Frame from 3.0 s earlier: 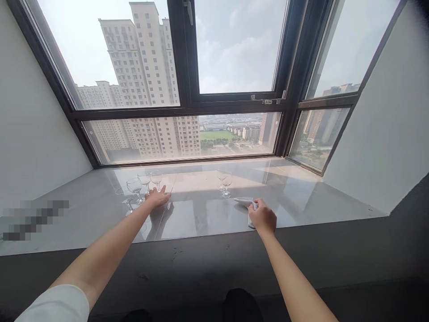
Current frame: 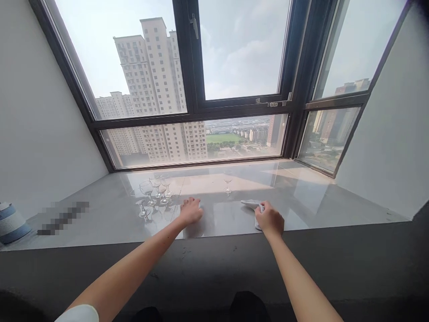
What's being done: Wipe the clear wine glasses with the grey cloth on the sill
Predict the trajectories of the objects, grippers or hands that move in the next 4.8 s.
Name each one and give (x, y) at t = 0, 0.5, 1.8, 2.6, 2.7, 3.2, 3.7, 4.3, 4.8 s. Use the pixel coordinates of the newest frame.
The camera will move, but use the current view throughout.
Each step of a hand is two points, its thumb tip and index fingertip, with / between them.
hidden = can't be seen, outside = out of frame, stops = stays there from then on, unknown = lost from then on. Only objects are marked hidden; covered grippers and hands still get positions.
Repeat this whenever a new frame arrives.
clear wine glass: (228, 183) (229, 183) (157, 207) (155, 215) stops
left hand: (199, 209)/(199, 201) (232, 193)/(231, 185) (163, 218)/(164, 208) (167, 219)/(169, 216) (168, 219)/(170, 218) stops

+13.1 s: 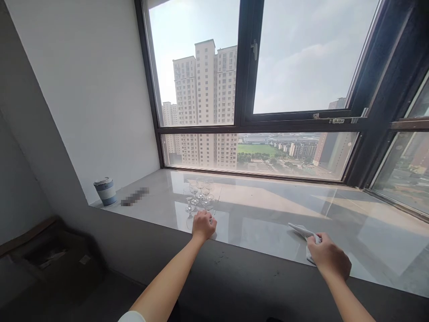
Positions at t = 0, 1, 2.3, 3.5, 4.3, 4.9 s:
grey cloth: (305, 234) (305, 234) (248, 205) (209, 195) (207, 201) (206, 195)
left hand: (212, 218)/(212, 221) (213, 218)/(212, 221) (216, 222)/(215, 223) (215, 224)/(216, 222) (222, 226)/(219, 212) (219, 224)/(217, 214)
right hand: (313, 235)/(315, 237) (313, 235)/(315, 236) (256, 208)/(256, 197) (198, 203)/(204, 189) (198, 205)/(204, 188) (207, 195)/(209, 184)

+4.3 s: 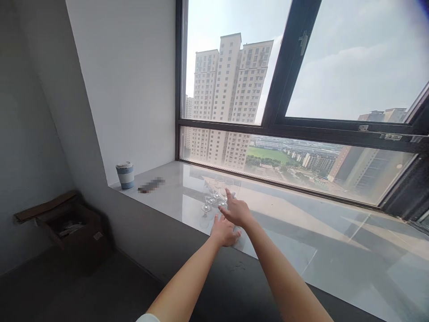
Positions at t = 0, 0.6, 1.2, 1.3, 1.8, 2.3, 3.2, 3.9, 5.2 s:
grey cloth: (230, 203) (230, 197) (241, 209) (235, 214) (234, 221) (246, 198) (235, 216) (237, 217) (236, 219)
clear wine glass: (227, 219) (227, 214) (228, 214) (228, 215) (229, 216) (231, 213) (238, 207) (300, 224) (308, 219)
left hand: (242, 232)/(238, 216) (238, 230)/(236, 218) (233, 230)/(230, 208) (232, 231)/(230, 208) (231, 230)/(227, 204) (234, 228)/(232, 207) (234, 229)/(240, 208) (235, 231)/(240, 216) (232, 225)/(231, 220)
right hand: (220, 206)/(227, 189) (232, 197)/(234, 185) (252, 200)/(255, 195) (245, 205)/(248, 200) (240, 212)/(246, 204) (225, 211)/(236, 194) (232, 198)/(247, 191) (295, 209)/(318, 212) (245, 225)/(244, 210)

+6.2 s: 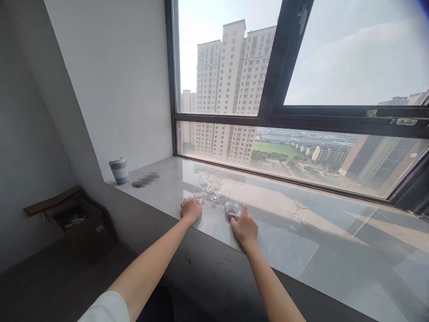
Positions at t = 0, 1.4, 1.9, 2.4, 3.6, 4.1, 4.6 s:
grey cloth: (233, 210) (199, 203) (208, 210) (210, 214) (205, 199) (206, 212) (211, 214)
clear wine glass: (196, 199) (202, 208) (204, 209) (204, 211) (202, 203) (200, 206) (199, 203)
left hand: (200, 204)/(198, 206) (208, 217)/(209, 215) (210, 215)/(212, 211) (209, 216)/(210, 212) (205, 212)/(206, 214) (209, 212)/(205, 207) (204, 209)/(204, 206)
right hand: (235, 216)/(242, 206) (210, 198)/(208, 186) (195, 196)/(205, 182) (189, 199)/(204, 183) (219, 185)/(221, 177) (219, 199)/(216, 197) (212, 203)/(220, 188)

